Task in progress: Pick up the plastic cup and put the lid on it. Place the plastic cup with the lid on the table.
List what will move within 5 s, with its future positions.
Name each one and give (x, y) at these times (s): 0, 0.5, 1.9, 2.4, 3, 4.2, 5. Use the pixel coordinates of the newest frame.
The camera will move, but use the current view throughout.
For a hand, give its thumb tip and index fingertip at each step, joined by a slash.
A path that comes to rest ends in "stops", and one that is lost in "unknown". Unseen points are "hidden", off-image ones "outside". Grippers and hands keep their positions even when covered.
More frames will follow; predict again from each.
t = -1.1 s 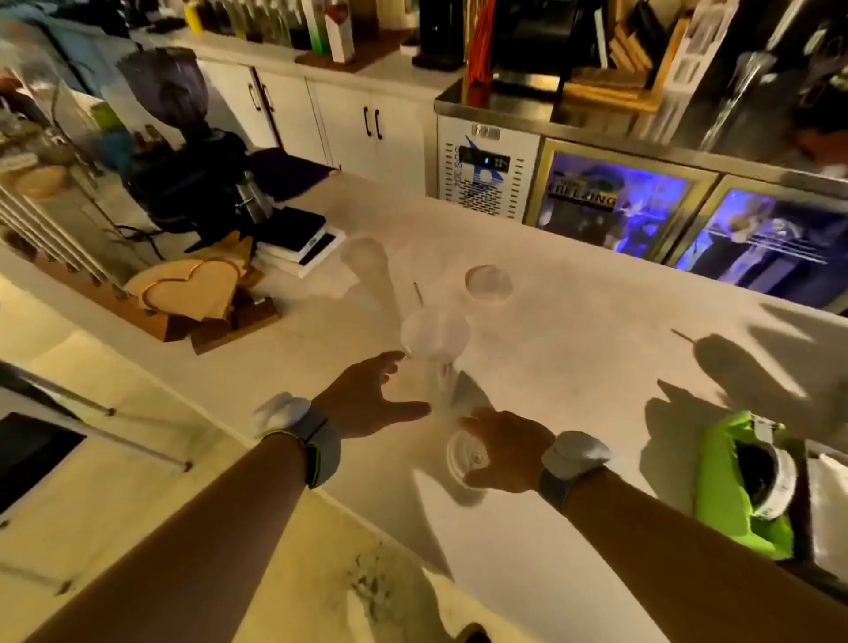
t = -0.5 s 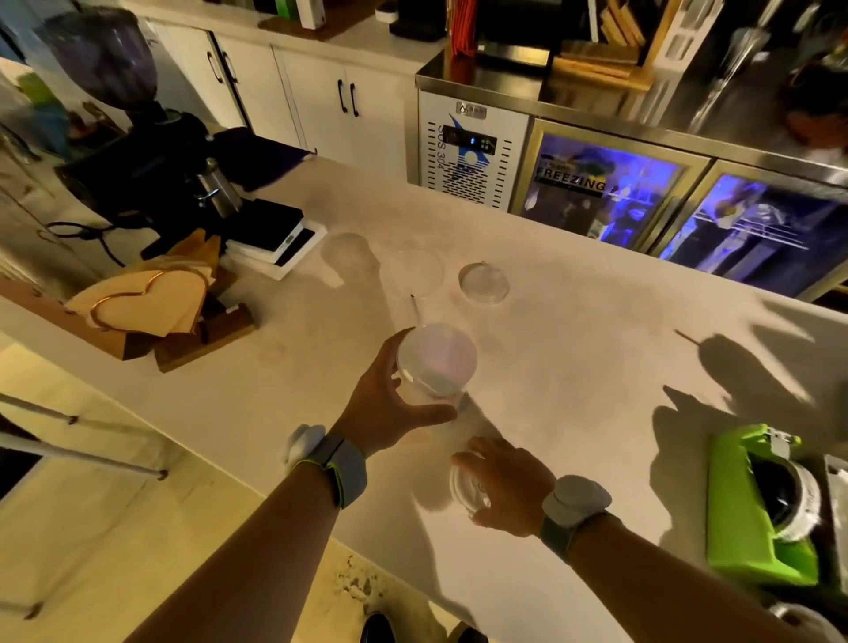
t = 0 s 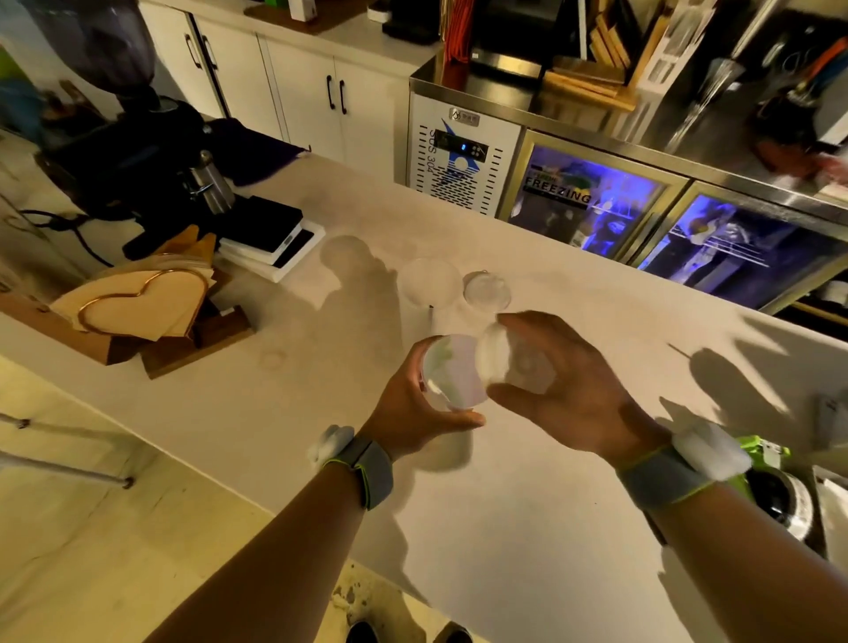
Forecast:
plastic cup with purple print: (452, 379) hidden hidden (398, 409) (310, 224) (325, 212) (330, 220)
white sip lid: (510, 358) (443, 373) (446, 374) (395, 364) (295, 167) (318, 173) (320, 175)
left hand: (483, 414)/(451, 336) (469, 416)/(447, 348) (474, 417)/(446, 352) (424, 411)/(383, 336) (322, 231)/(294, 171) (330, 219)/(314, 185) (347, 281)/(318, 249)
right hand: (488, 391)/(500, 316) (408, 384)/(403, 343) (418, 391)/(419, 335) (414, 413)/(413, 317) (310, 223)/(316, 169) (324, 204)/(329, 174) (399, 230)/(407, 194)

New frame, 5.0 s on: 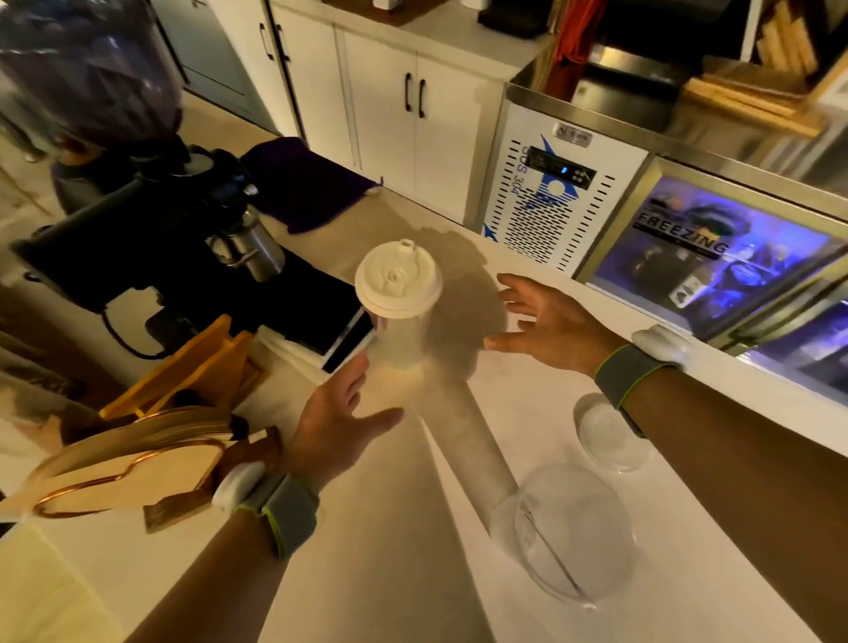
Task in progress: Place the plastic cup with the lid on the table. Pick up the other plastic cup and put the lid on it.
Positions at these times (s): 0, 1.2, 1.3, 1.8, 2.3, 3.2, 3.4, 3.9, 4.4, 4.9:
clear plastic cup: (562, 533) (548, 506) (541, 513) (511, 598) (505, 596) (498, 625) (443, 555) (335, 423) (317, 386) (321, 392)
clear plastic lid: (612, 434) (654, 465) (649, 533) (528, 615) (515, 616) outside (449, 531) (335, 390) (316, 353) (323, 359)
left hand: (404, 419)/(366, 354) (567, 564)/(550, 447) (563, 568)/(544, 453) (562, 640)/(523, 518) (558, 639)/(510, 523) outside/(495, 537) (473, 608)/(418, 485) (372, 446)/(321, 370) (348, 399)/(306, 340) (344, 417)/(308, 358)
right hand: (484, 341)/(496, 276) (628, 485)/(619, 400) (604, 564)/(588, 445) (489, 618)/(476, 531) (474, 641)/(469, 552) outside/(523, 536) (567, 508)/(562, 457) (340, 458)/(360, 395) (318, 409)/(332, 361) (323, 423)/(348, 365)

